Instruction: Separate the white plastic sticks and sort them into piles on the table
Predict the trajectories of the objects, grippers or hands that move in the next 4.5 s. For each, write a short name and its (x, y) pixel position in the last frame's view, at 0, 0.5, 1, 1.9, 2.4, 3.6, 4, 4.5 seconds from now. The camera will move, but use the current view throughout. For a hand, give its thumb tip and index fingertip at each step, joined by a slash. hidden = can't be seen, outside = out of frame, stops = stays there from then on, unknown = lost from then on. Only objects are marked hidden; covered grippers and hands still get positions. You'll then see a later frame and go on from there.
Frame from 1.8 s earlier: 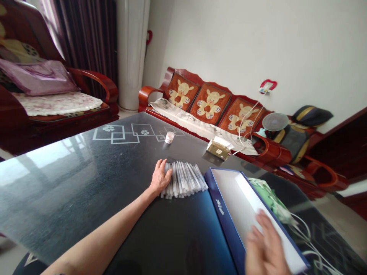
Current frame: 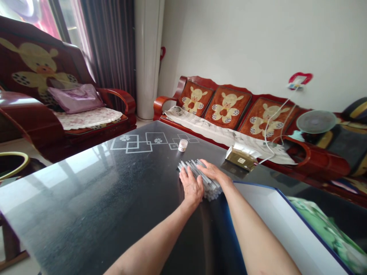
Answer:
bunch of white plastic sticks: (200, 180) (199, 180) (198, 189) (202, 204) (209, 220) stops
white plastic stick: hidden hidden hidden hidden (187, 213) (189, 222) stops
left hand: (199, 177)/(189, 167) (193, 185)/(187, 173) (177, 193)/(190, 177) (182, 198)/(194, 191) (191, 212)/(203, 210) (189, 190)/(187, 190) (190, 189)/(189, 191) (183, 186)/(182, 188)
right hand: (197, 166)/(200, 160) (201, 166)/(198, 162) (200, 173)/(204, 170) (208, 190)/(204, 181) (199, 183)/(199, 184) (185, 195)/(183, 197) (186, 195)/(182, 197) (185, 196)/(184, 194)

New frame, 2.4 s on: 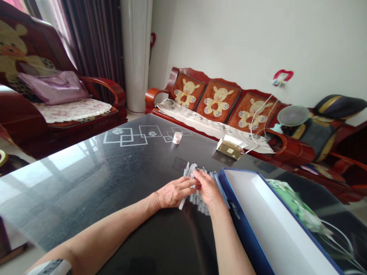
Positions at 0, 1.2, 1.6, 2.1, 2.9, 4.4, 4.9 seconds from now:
white plastic stick: (185, 196) (186, 204) (187, 204) (187, 206) (185, 200) (159, 162) (159, 165)
left hand: (188, 195)/(198, 193) (186, 176)/(184, 177) (186, 176)/(185, 178) (179, 174)/(179, 176) (185, 177)/(184, 177) (175, 167)/(171, 164) (175, 165)/(173, 162)
right hand: (195, 170)/(194, 171) (182, 181)/(180, 183) (183, 181)/(179, 183) (182, 183)/(180, 181) (181, 182)/(182, 179) unknown

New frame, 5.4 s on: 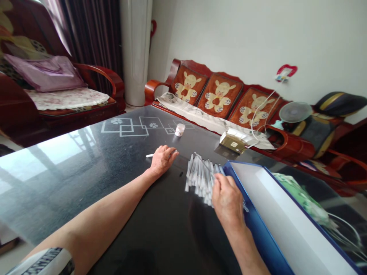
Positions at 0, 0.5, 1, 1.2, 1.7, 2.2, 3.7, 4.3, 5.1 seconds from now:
white plastic stick: (161, 155) (164, 160) (169, 165) (169, 165) (171, 167) (168, 165) (183, 167) (200, 147) (199, 171)
thin pen refill: (207, 170) (228, 167) hidden hidden hidden hidden hidden hidden hidden
left hand: (178, 153)/(176, 152) (183, 161)/(178, 163) (187, 168)/(181, 169) (187, 168)/(181, 170) (190, 171)/(184, 172) (186, 167)/(181, 168) (195, 174)/(200, 170) (198, 158)/(198, 156) (203, 175)/(202, 171)
right hand: (217, 180)/(212, 174) (242, 181)/(239, 177) (232, 179)/(230, 178) (231, 176)/(229, 175) (229, 176)/(227, 177) (219, 173)/(215, 173) (200, 172)/(198, 169) (211, 170)/(203, 167) (211, 170)/(208, 168)

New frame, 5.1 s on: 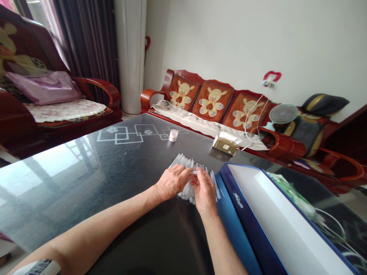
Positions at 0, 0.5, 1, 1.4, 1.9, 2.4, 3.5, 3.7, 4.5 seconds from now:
white plastic stick: (186, 173) (186, 178) (175, 170) (153, 160) (148, 160) stops
white plastic stick: hidden hidden hidden hidden hidden hidden (178, 176) (175, 179) (172, 182)
left hand: (191, 177)/(191, 173) (196, 179)/(196, 177) (188, 167)/(184, 173) (160, 158)/(162, 157) (155, 158)/(157, 156) (197, 167)/(192, 165) (187, 181)/(192, 178) (189, 185)/(190, 182) (189, 190)/(187, 186)

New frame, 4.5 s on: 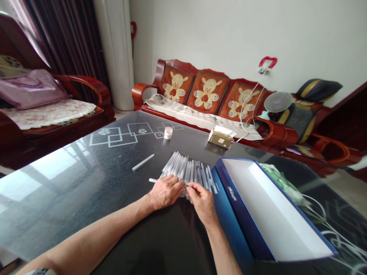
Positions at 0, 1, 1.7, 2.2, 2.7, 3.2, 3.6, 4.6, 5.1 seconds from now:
white plastic stick: (168, 183) (168, 185) (167, 183) (167, 181) (163, 181) (162, 178) (163, 178) (180, 173) (183, 176)
left hand: (185, 189)/(183, 186) (185, 191)/(184, 186) (184, 187)/(185, 182) (184, 187)/(184, 183) (183, 187)/(183, 181) (179, 182)/(182, 174) (176, 179)/(181, 175) (179, 176)/(179, 174) (188, 180)/(188, 180)
right hand: (188, 187)/(187, 185) (190, 185)/(187, 189) (214, 177)/(212, 177) (193, 184)/(189, 181) (209, 182)/(206, 180) (206, 182)/(202, 178) (214, 175)/(213, 174) (195, 174)/(198, 173) (199, 172)/(196, 171)

